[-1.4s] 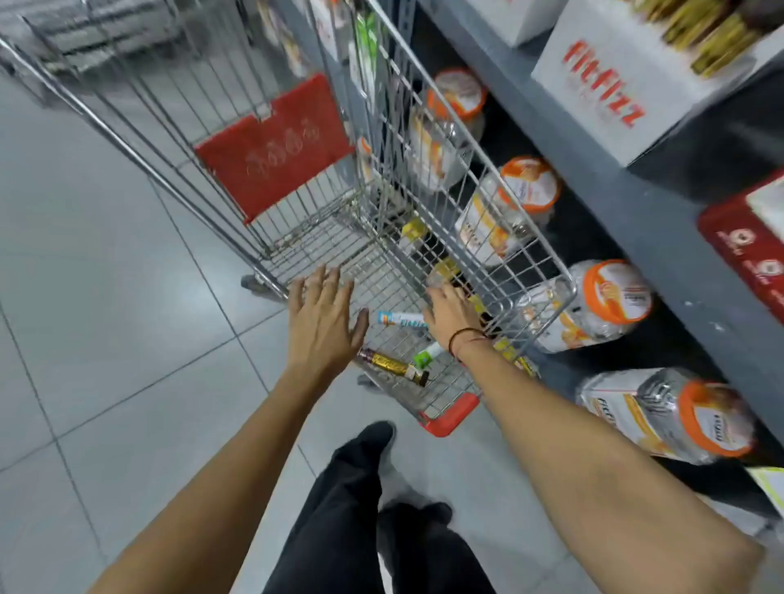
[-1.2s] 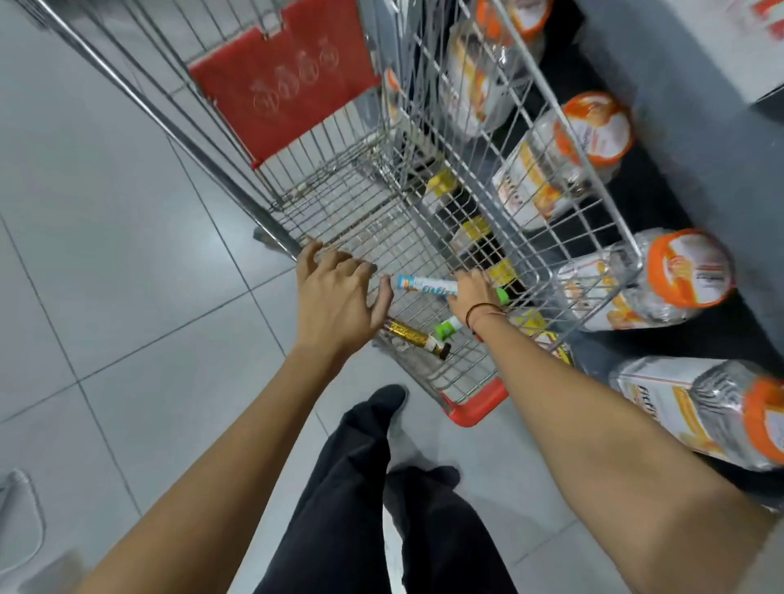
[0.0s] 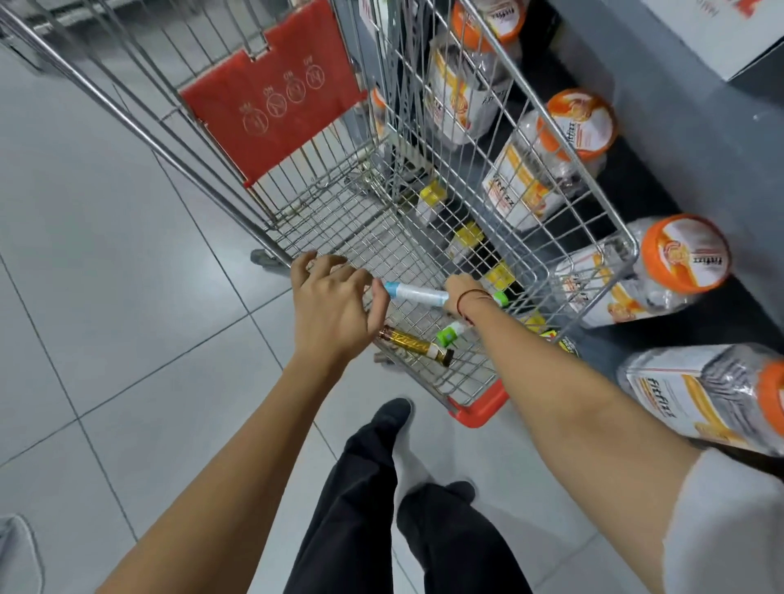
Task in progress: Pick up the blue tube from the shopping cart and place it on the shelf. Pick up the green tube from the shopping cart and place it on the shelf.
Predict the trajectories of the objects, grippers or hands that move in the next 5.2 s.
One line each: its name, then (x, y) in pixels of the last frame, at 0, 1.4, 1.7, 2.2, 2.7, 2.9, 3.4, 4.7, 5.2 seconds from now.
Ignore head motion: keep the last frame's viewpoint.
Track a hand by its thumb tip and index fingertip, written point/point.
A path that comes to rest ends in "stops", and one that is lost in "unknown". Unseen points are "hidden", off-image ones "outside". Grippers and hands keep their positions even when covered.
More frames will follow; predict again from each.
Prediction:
blue-capped tube: (419, 294) outside outside outside outside outside outside hidden hidden
left hand: (374, 277)/(361, 290) outside outside outside outside outside outside (410, 282)/(401, 268) (405, 284)/(399, 281)
right hand: (445, 302)/(451, 294) outside outside unknown

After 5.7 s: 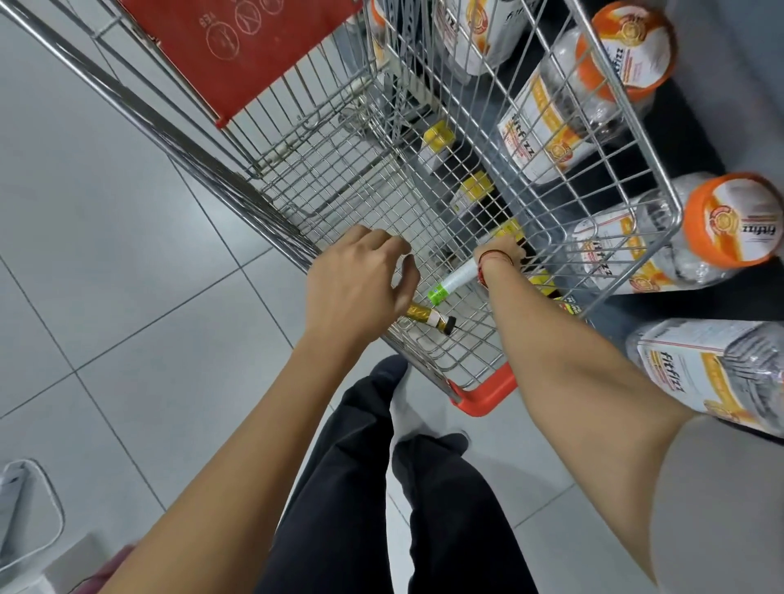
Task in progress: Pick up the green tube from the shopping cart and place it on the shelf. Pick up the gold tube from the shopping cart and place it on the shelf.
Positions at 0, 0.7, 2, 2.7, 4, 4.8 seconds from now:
green-capped tube: (459, 278) (514, 239) outside outside outside outside
left hand: (408, 256)/(403, 255) (405, 267)/(404, 256) outside outside outside (491, 224)/(500, 198)
right hand: (479, 253)/(498, 247) (552, 238)/(562, 216) unknown

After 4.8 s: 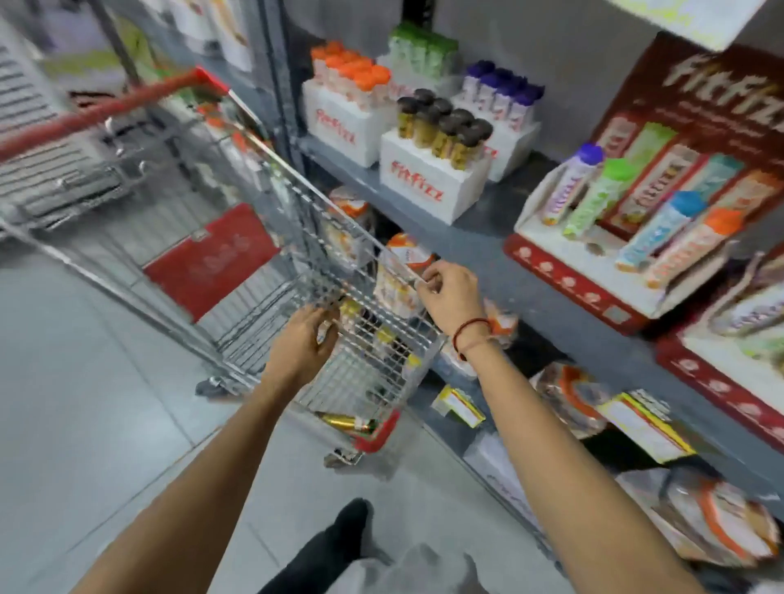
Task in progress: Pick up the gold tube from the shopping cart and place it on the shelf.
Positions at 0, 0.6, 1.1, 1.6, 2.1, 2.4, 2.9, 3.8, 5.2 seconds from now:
gold tube with dark cap: (347, 423) (347, 423) (340, 424) (330, 405) (424, 329) (545, 319) (688, 322) (661, 237) (636, 212)
left hand: (334, 326)/(337, 315) (284, 357)/(284, 354) (286, 356)/(283, 363) (285, 360)/(282, 369) (359, 339)/(363, 331) (463, 311)/(469, 303) (536, 341)/(557, 312) (531, 339)/(557, 308) (562, 301)/(586, 272)
right hand: (421, 283)/(425, 285) (356, 393)/(350, 398) (363, 419)/(367, 418) (352, 401)/(354, 399) (436, 330)/(434, 316) (553, 310)/(554, 283) (712, 306)/(695, 266) (682, 201)/(688, 192) (697, 194)/(710, 182)

